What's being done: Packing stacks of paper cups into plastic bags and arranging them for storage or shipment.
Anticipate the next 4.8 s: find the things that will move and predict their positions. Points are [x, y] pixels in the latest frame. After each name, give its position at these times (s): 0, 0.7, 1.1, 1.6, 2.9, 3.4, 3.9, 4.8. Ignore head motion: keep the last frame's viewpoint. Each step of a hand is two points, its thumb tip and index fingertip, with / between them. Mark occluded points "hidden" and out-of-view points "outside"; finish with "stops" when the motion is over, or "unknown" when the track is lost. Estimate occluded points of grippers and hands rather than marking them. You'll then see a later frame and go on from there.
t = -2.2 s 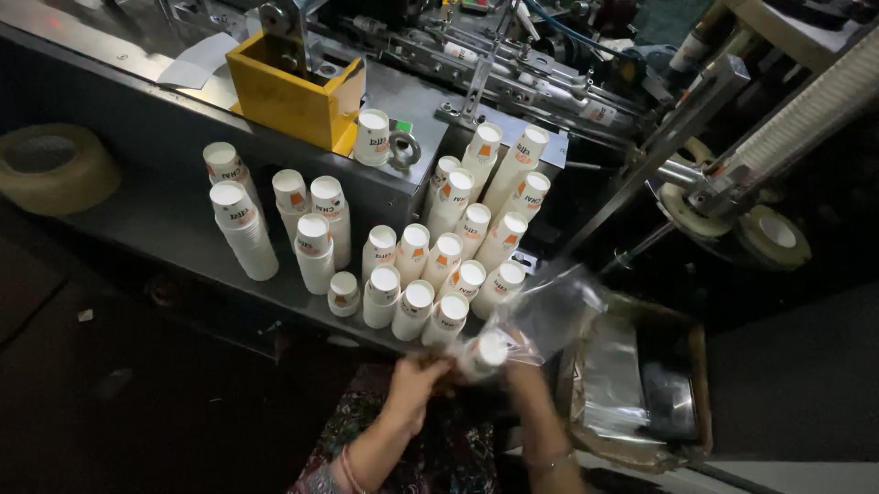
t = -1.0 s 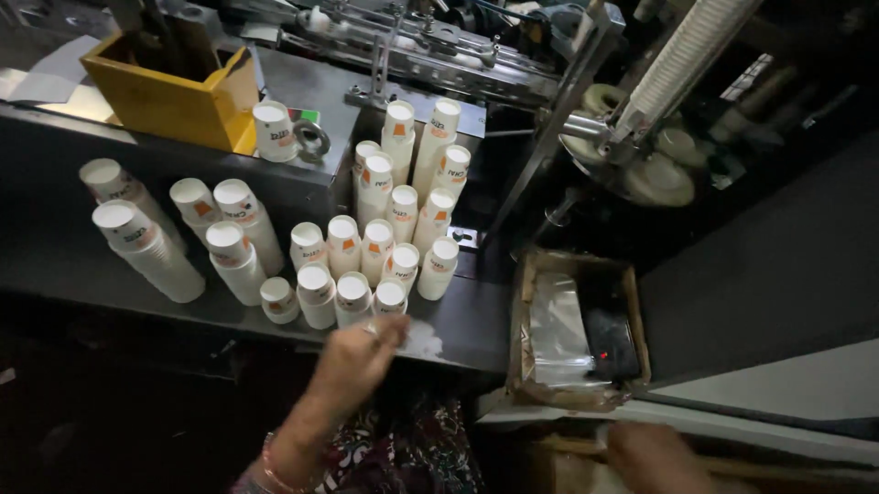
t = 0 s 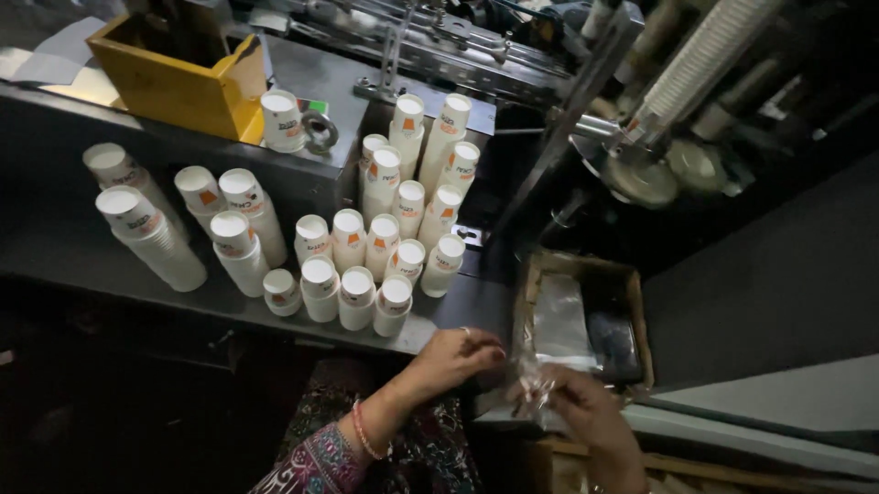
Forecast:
clear plastic bag: [533, 390] hidden hidden [452, 418] [443, 361] [452, 374] [463, 390] [423, 438]
stack of paper cups: [442, 266] [446, 274] [425, 322] [419, 318] [435, 371] [439, 386] [444, 408] [416, 445]
left hand: [497, 353]/[499, 350] [438, 421]/[434, 415] [437, 429]/[444, 425] [439, 395]/[445, 371] [414, 344]/[412, 340] [452, 337]/[450, 331] [452, 415]/[458, 379] [434, 393]/[450, 361]
right hand: [541, 391]/[529, 390] [452, 275]/[468, 264] [436, 330]/[447, 316] [455, 408]/[455, 402] [445, 331]/[444, 321] unknown

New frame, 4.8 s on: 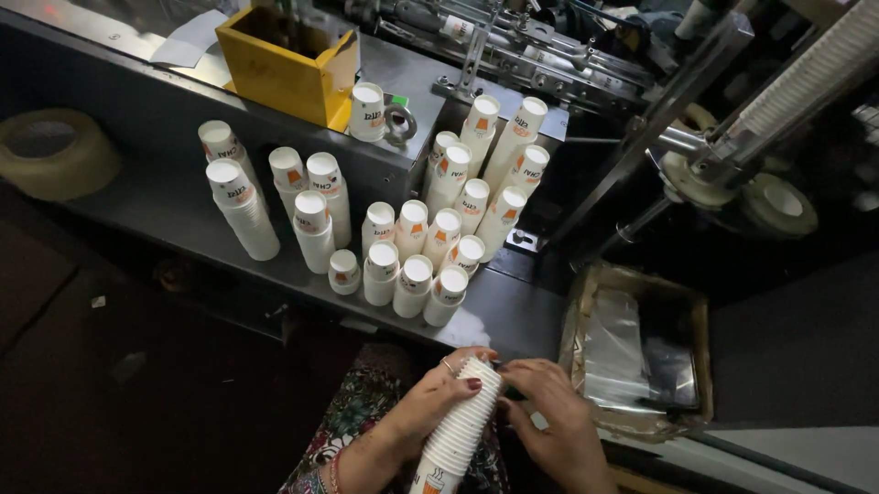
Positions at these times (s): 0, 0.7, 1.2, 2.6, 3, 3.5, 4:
clear plastic bag: [456, 428] [459, 425] [457, 422] [456, 413] [515, 394] hidden hidden
stack of paper cups: [456, 428] [459, 424] [457, 422] [456, 410] [515, 394] hidden hidden
stack of paper cups: [500, 222] [500, 222] [500, 222] [500, 222] [500, 222] [497, 224] [511, 309]
left hand: [476, 383]/[493, 356] [473, 376]/[487, 346] [470, 372]/[481, 340] [466, 356]/[470, 327] [464, 350]/[467, 317] [442, 338]/[446, 332] [476, 327]/[477, 323]
right hand: [506, 403]/[506, 375] [489, 411]/[500, 363] [485, 411]/[494, 361] [474, 429]/[479, 378] [508, 411]/[514, 364] [519, 216]/[538, 205] [524, 309]/[532, 285]

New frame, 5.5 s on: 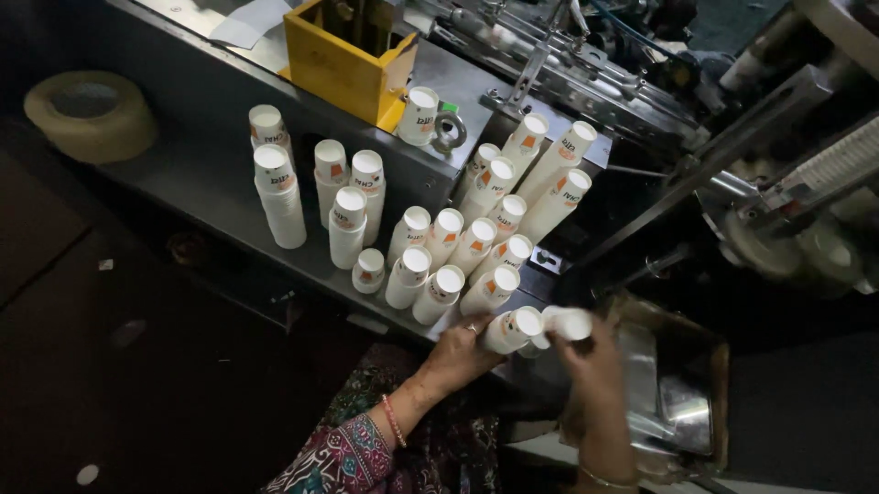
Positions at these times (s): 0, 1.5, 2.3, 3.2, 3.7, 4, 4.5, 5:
stack of paper cups: [511, 331] [559, 377] [479, 340] [449, 307] [474, 310] [510, 316] [511, 302] [511, 302]
short stack of paper cups: [567, 324] [540, 343] stops
short stack of paper cups: hidden hidden hidden hidden hidden [579, 334] [496, 344] [486, 347]
left hand: [505, 357]/[498, 314] [510, 399]/[505, 353] [481, 363]/[472, 329] [466, 327]/[465, 330] [488, 320]/[488, 344] [509, 322]/[506, 332] [373, 286]/[360, 277] [377, 284]/[352, 260]
right hand: [550, 340]/[566, 317] [547, 393]/[555, 346] [504, 350]/[513, 309] [483, 326]/[498, 282] [499, 316]/[520, 277] [570, 349]/[591, 315] [493, 354]/[505, 325] [477, 359]/[497, 329]

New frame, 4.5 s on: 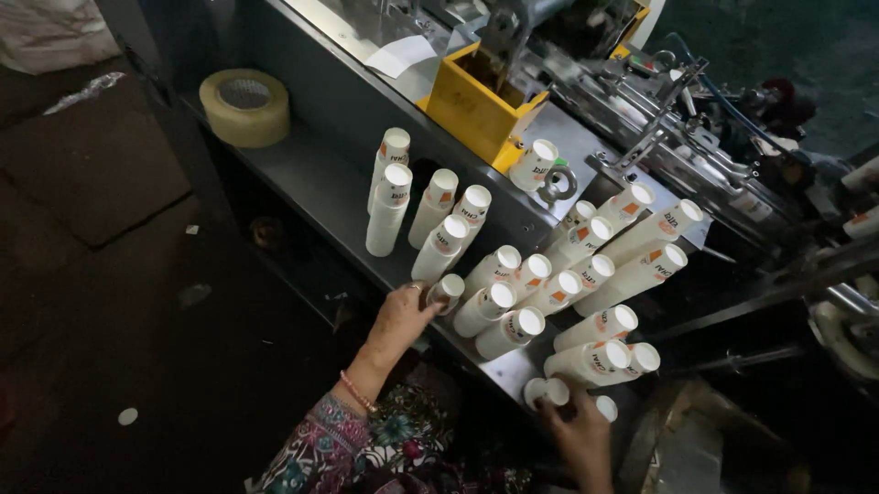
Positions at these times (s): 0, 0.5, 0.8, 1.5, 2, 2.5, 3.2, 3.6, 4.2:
short stack of paper cups: [444, 294] [442, 287] [453, 215] [454, 217] [575, 381] hidden hidden hidden hidden
stack of paper cups: [439, 248] [439, 248] [440, 245] [441, 240] [549, 384] [565, 385] [560, 355] [563, 349] [560, 321]
short stack of paper cups: [547, 392] [536, 392] [535, 388] [543, 395] [613, 385] [597, 388] [596, 358] [582, 350] [588, 416]
left hand: [441, 305]/[430, 293] [447, 305]/[431, 277] [453, 236]/[437, 202] [441, 269]/[432, 252] [511, 410]/[529, 375] [519, 408]/[524, 383] [524, 368]/[514, 376] [529, 366]/[527, 389] [531, 376]/[528, 372]
right hand: [542, 401]/[560, 375] [525, 402]/[549, 378] [524, 401]/[547, 375] [534, 405]/[554, 380] [611, 411]/[625, 359] [562, 411]/[575, 367] [553, 378]/[573, 338] [545, 367]/[567, 336] [569, 428]/[600, 401]

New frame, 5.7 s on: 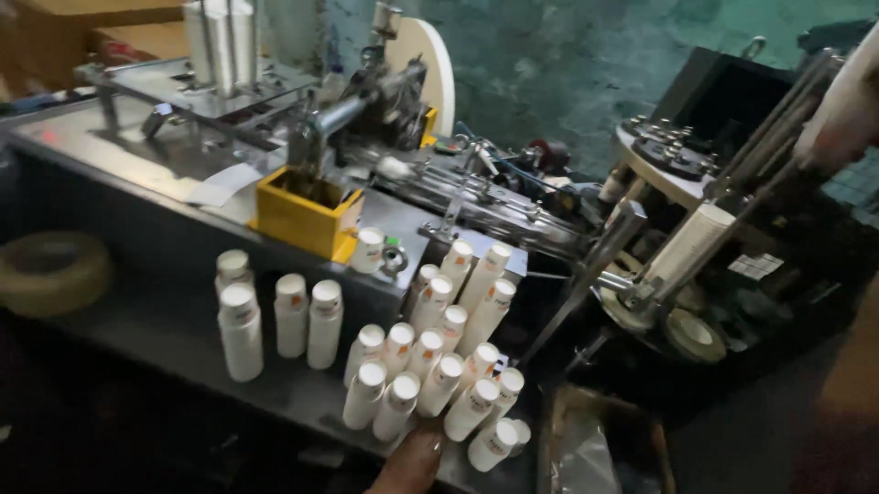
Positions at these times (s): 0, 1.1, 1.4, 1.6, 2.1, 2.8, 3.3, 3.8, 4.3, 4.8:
tall stack of paper cups: [841, 96] [467, 431] [467, 425] [471, 416] [450, 401] [441, 396] [448, 397] [436, 389] stops
stack of paper cups: hidden hidden hidden hidden hidden hidden hidden [449, 466] [449, 437] [452, 430]
left hand: outside [449, 484]/[433, 441] [444, 484]/[430, 445] [434, 471]/[421, 457] [409, 459]/[419, 441] [409, 459]/[422, 437] [419, 456]/[431, 429] [364, 431]/[354, 435] [402, 455]/[399, 453] [433, 452]/[434, 456]
right hand: [806, 105]/[836, 98] [479, 454]/[473, 403] [477, 453]/[475, 398] [473, 447]/[475, 420] [463, 436]/[464, 414] [449, 430]/[453, 404] [454, 426]/[455, 400] [436, 492]/[439, 462] [437, 468]/[438, 444] [446, 437]/[451, 402]

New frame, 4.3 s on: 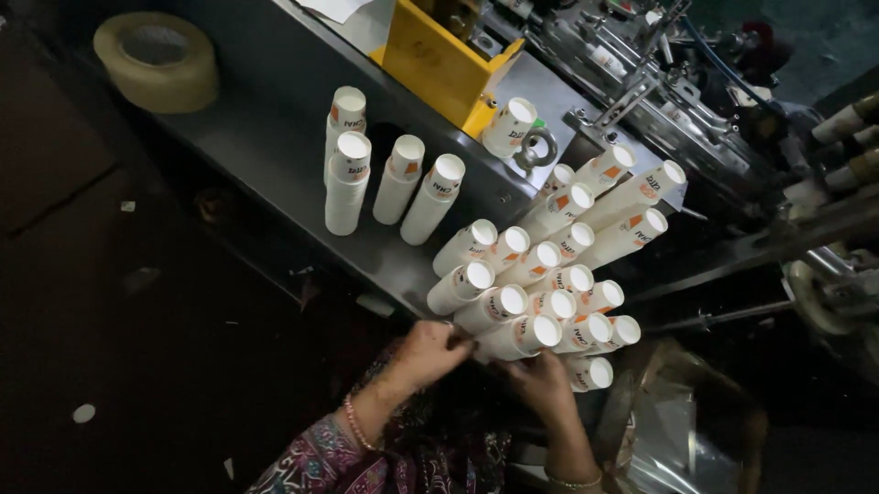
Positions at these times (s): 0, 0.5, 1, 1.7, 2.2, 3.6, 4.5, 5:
stack of paper cups: [519, 338] [529, 336] [534, 335] [541, 335] [541, 335] [541, 335] hidden hidden
short stack of paper cups: hidden hidden hidden [583, 373] [606, 381] [575, 373] [633, 349] [627, 341]
tall stack of paper cups: [346, 184] [346, 184] [346, 184] [346, 184] [346, 184] [439, 332] [573, 365] [558, 345]
left hand: [472, 343]/[468, 338] [505, 351]/[502, 352] [515, 354]/[507, 373] [521, 373]/[513, 372] [441, 306]/[425, 306] [427, 371]/[427, 331] [505, 381]/[507, 355] [505, 359]/[489, 361]
right hand: [501, 363]/[507, 340] [529, 348]/[544, 314] [533, 348]/[549, 315] [586, 384]/[606, 361] [521, 319]/[530, 294] [580, 380]/[600, 357] [567, 386]/[579, 345] [552, 364]/[562, 336]

